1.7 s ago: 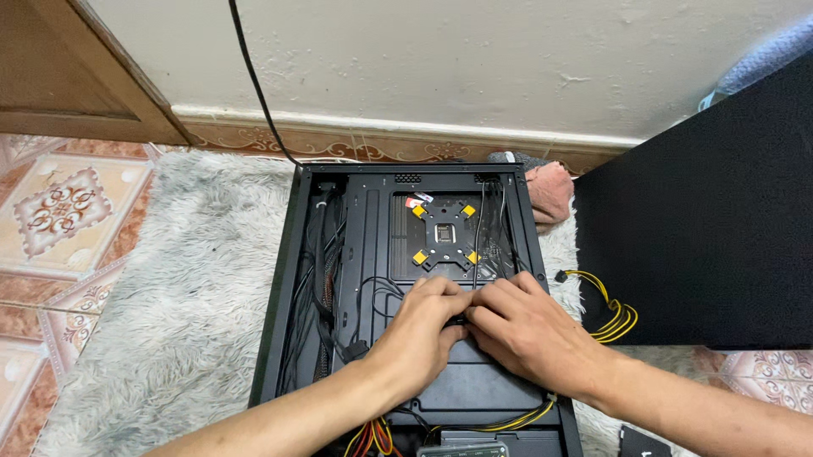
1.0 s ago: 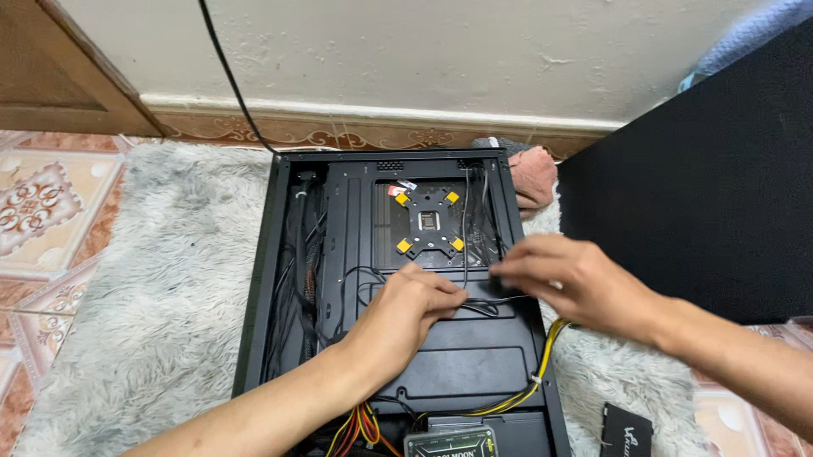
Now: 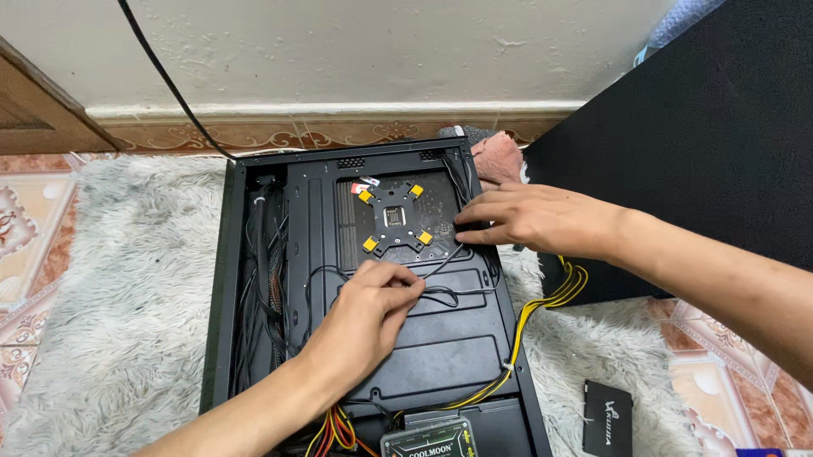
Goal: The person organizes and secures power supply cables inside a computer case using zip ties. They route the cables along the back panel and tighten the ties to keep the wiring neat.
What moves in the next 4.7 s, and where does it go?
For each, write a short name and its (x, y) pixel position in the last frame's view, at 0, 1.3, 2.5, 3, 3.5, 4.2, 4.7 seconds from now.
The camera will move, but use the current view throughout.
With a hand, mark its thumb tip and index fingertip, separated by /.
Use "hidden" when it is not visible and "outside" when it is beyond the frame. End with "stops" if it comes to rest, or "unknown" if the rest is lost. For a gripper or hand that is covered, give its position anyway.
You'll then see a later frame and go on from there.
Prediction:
black fan cable with splitter plugs: (438, 294) (454, 267) (455, 278) (461, 274) (448, 265) (418, 262) (425, 256)
black fan cable with inline connectors: (445, 263) (367, 284) (372, 272) (373, 278) (392, 251) (370, 250) (386, 252)
left hand: (413, 300)/(430, 285) (470, 211)/(457, 206) (468, 228)/(457, 221) (476, 230)/(463, 226) (321, 244)/(325, 231) (332, 301)/(323, 232) (395, 271)/(391, 221)
right hand: (493, 239)/(456, 240) (472, 254)/(475, 257) (488, 288)/(486, 286) (515, 257)/(514, 249) (486, 257)/(475, 242) (446, 255)/(442, 246) (451, 274)/(431, 265)

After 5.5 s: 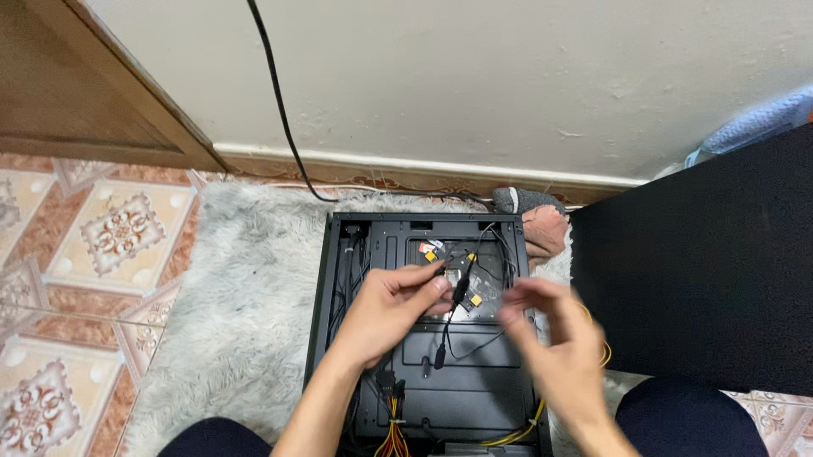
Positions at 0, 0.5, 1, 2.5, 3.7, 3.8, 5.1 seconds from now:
black fan cable with splitter plugs: (460, 292) (501, 300) (516, 336) (561, 317) (552, 303) (551, 303) (508, 374)
black fan cable with inline connectors: (445, 333) (444, 292) (431, 333) (477, 278) (477, 278) (477, 278) (445, 363)
thin black lead with single plug: (432, 270) (397, 291) (384, 328) (386, 298) (349, 255) (349, 254) (399, 260)
left hand: (445, 287)/(452, 267) (408, 303)/(412, 284) (398, 341)/(401, 333) (380, 306)/(386, 309) (351, 269)/(349, 263) (353, 269)/(350, 262) (448, 375)/(447, 373)
right hand: (504, 315)/(516, 286) (512, 323)/(496, 295) (523, 346)/(507, 339) (581, 324)/(564, 343) (570, 318)/(556, 322) (569, 318)/(555, 320) (494, 381)/(484, 382)

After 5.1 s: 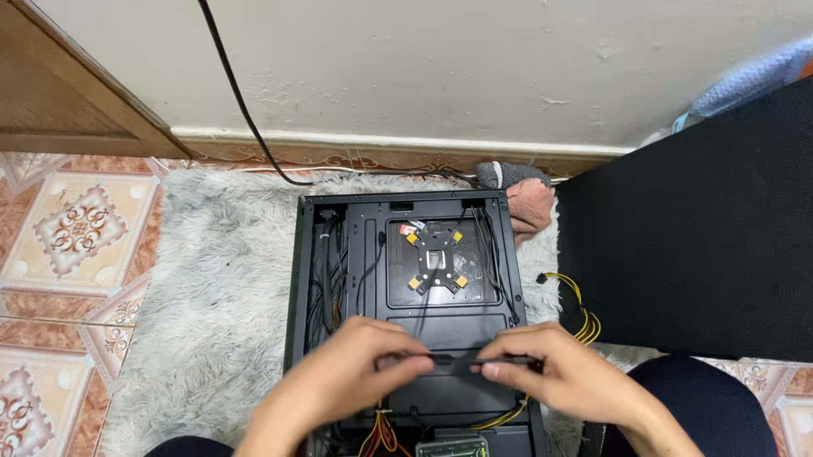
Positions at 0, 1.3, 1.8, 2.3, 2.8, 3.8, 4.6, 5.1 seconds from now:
black fan cable with splitter plugs: (495, 363) (455, 371) (459, 377) stops
black fan cable with inline connectors: (426, 359) (309, 251) (418, 285) (469, 274) (494, 267) (476, 271) (461, 283) (458, 284)
thin black lead with single plug: (380, 242) (380, 242) (380, 242) (380, 242) (356, 237) (423, 296) (421, 305) (418, 305)
left hand: (432, 367)/(431, 364) (283, 256)/(332, 246) (398, 296)/(422, 272) (346, 274)/(345, 261) (360, 256)/(366, 244) (427, 311)/(428, 297) stops
right hand: (481, 371)/(470, 372) (449, 354)/(439, 347) (393, 344)/(395, 335) (467, 285)/(466, 271) (486, 278)/(491, 264) (463, 287)/(471, 270) (471, 288)/(469, 278) (469, 290)/(468, 286)

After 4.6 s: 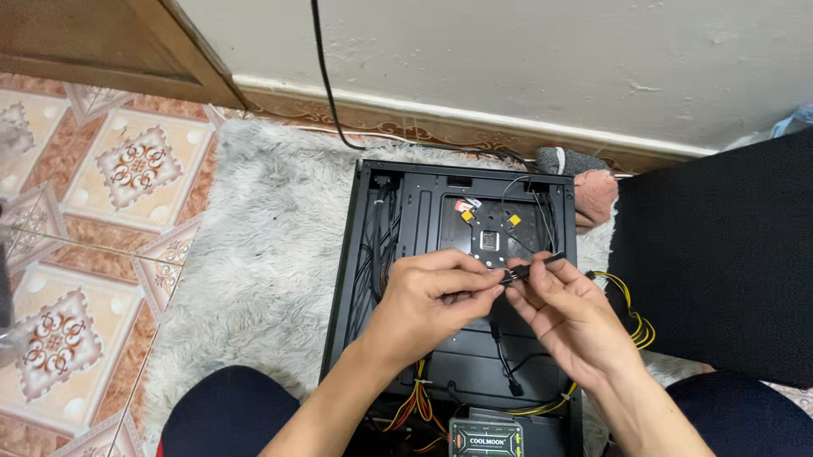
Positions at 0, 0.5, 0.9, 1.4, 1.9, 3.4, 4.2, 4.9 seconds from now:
black fan cable with inline connectors: (533, 265) (533, 265) (539, 261) (496, 205) (439, 178) (438, 155) (439, 113) (552, 140)
thin black lead with single plug: (493, 281) (486, 281) (492, 277) (445, 228) (407, 199) (399, 175) (402, 139) (536, 202)
left hand: (500, 292)/(503, 277) (494, 292)/(499, 273) (497, 293)/(501, 277) (437, 242)/(429, 213) (387, 233)/(382, 218) (407, 182)/(407, 163) (422, 120)/(415, 115) (569, 150)/(570, 149)
right hand: (536, 272)/(534, 262) (535, 274)/(533, 269) (527, 273)/(529, 262) (483, 195)/(491, 196) (429, 178)/(431, 186) (471, 178)/(471, 180) (590, 193)/(585, 183) (555, 170)/(557, 140)

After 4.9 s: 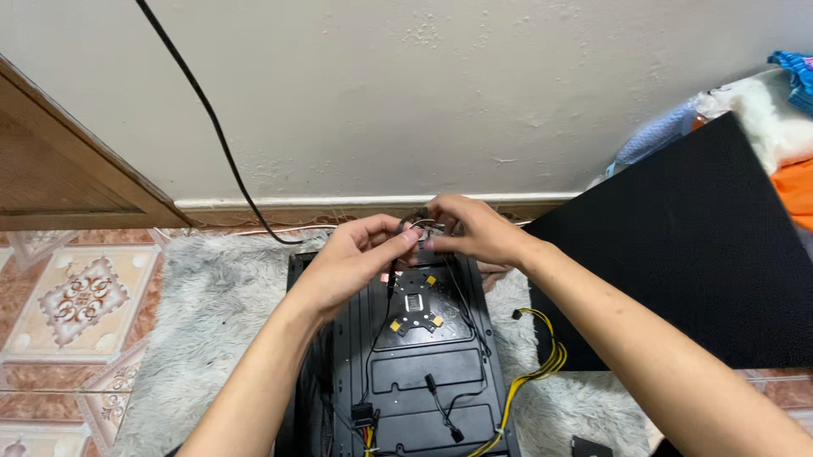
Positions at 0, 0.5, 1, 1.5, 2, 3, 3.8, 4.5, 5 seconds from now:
black fan cable with splitter plugs: (442, 408) (442, 408) (442, 408) (442, 408) (442, 408) (490, 356) (484, 364) (484, 360) (508, 358)
black fan cable with inline connectors: (413, 226) (441, 334) (430, 392) (408, 358) (397, 330) (415, 341) (433, 342) (444, 381) (453, 380)
thin black lead with single plug: (391, 279) (406, 351) (392, 404) (363, 359) (365, 333) (375, 345) hidden hidden hidden
left hand: (414, 236)/(420, 233) (450, 352)/(451, 328) (424, 407)/(440, 385) (361, 363)/(377, 345) (361, 340)/(375, 325) (411, 341)/(406, 325) (425, 362)/(440, 342) (465, 411)/(462, 380) (458, 391)/(454, 392)
right hand: (428, 244)/(426, 222) (494, 295)/(492, 296) (490, 342)/(476, 333) (488, 363)/(476, 344) (472, 367)/(467, 350) (502, 356)/(501, 352) (471, 374)/(473, 365) (476, 379)/(470, 371) (480, 370)/(482, 359)

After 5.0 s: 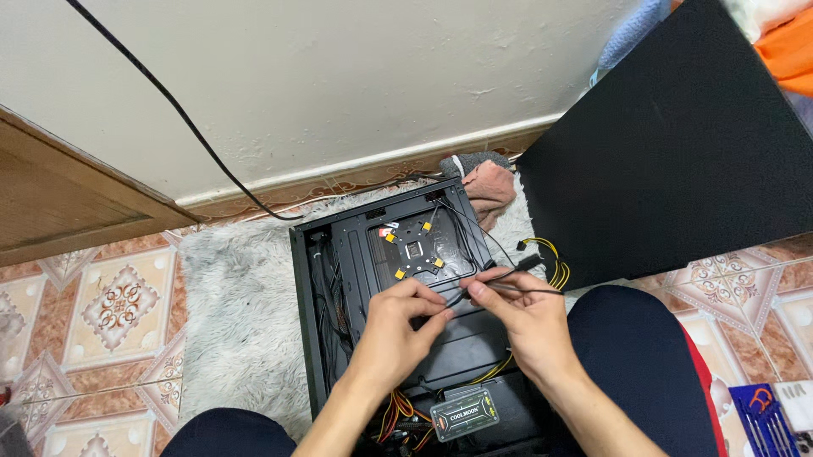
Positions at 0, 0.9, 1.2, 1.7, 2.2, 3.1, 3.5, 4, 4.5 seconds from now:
black fan cable with splitter plugs: (499, 275) (517, 277) (513, 275) (506, 276) (520, 282) (503, 287) (504, 288) (525, 230) (529, 258)
black fan cable with inline connectors: (447, 303) (450, 286) (459, 294) (462, 299) (461, 300) (457, 304) (457, 304) (451, 282) (447, 312)
thin black lead with single plug: hidden hidden hidden hidden hidden hidden hidden (391, 296) (407, 306)
left hand: (453, 312)/(450, 314) (452, 295)/(456, 285) (457, 296)/(467, 305) (458, 299)/(468, 296) (457, 301)/(467, 296) (454, 307)/(463, 312) (457, 304)/(469, 308) (366, 283)/(372, 270) (418, 314)/(409, 306)
right hand: (472, 290)/(473, 280) (499, 286)/(492, 277) (496, 287)/(488, 278) (492, 285)/(484, 277) (504, 285)/(495, 272) (486, 305)/(487, 275) (483, 306)/(488, 283) (510, 249)/(505, 222) (519, 277)/(497, 255)

